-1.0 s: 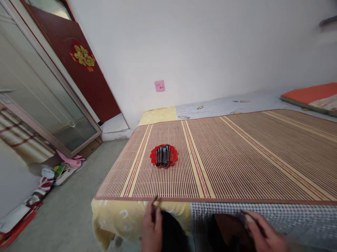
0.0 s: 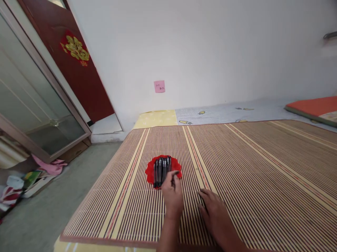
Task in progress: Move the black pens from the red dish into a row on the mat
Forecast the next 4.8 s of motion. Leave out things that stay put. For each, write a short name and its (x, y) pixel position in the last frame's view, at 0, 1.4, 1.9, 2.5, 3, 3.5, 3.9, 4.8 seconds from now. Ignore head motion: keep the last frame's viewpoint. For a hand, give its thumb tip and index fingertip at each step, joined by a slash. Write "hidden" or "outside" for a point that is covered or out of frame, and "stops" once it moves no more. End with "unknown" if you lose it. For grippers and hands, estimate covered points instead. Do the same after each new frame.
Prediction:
black pen: hidden hidden hidden (169, 170) (172, 163) (191, 182) (188, 186) (201, 193)
pen cap: hidden hidden hidden hidden (171, 153) (191, 169) (189, 172) (211, 183)
left hand: (176, 176)/(179, 173) (173, 182)/(156, 163) unknown
right hand: (201, 203)/(198, 193) (244, 176)/(242, 174) (232, 170)/(229, 173) (168, 174)/(169, 167) (173, 171)/(173, 160) (191, 194)/(186, 185) (199, 189)/(194, 189) (212, 177)/(210, 181)

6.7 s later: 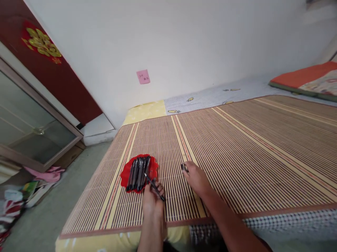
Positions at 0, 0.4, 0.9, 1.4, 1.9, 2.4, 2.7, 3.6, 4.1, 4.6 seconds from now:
black pen: (155, 188) (172, 185) (166, 182) (174, 180) (179, 181) (179, 187) (178, 186) (178, 184) (179, 184) (180, 186)
pen cap: (184, 168) (184, 170) (164, 158) stops
pen refill with metal tip: hidden hidden hidden hidden hidden hidden hidden hidden (179, 170) (188, 168)
left hand: (153, 182)/(154, 181) (167, 174)/(171, 176) (164, 173)/(166, 176) (179, 177)/(180, 177) (178, 177)/(182, 182) (177, 176)/(180, 180) (181, 177)/(179, 180) (181, 178)/(177, 182) (181, 178)/(182, 182) (187, 182)/(184, 188)
right hand: (185, 171)/(183, 166) (184, 174)/(181, 164) (167, 162)/(162, 156) (175, 167)/(176, 170) (177, 168)/(178, 170) (177, 169)/(175, 170) (178, 169)/(176, 171) (177, 168)/(178, 170) (179, 167)/(179, 168) (191, 157)/(192, 156)

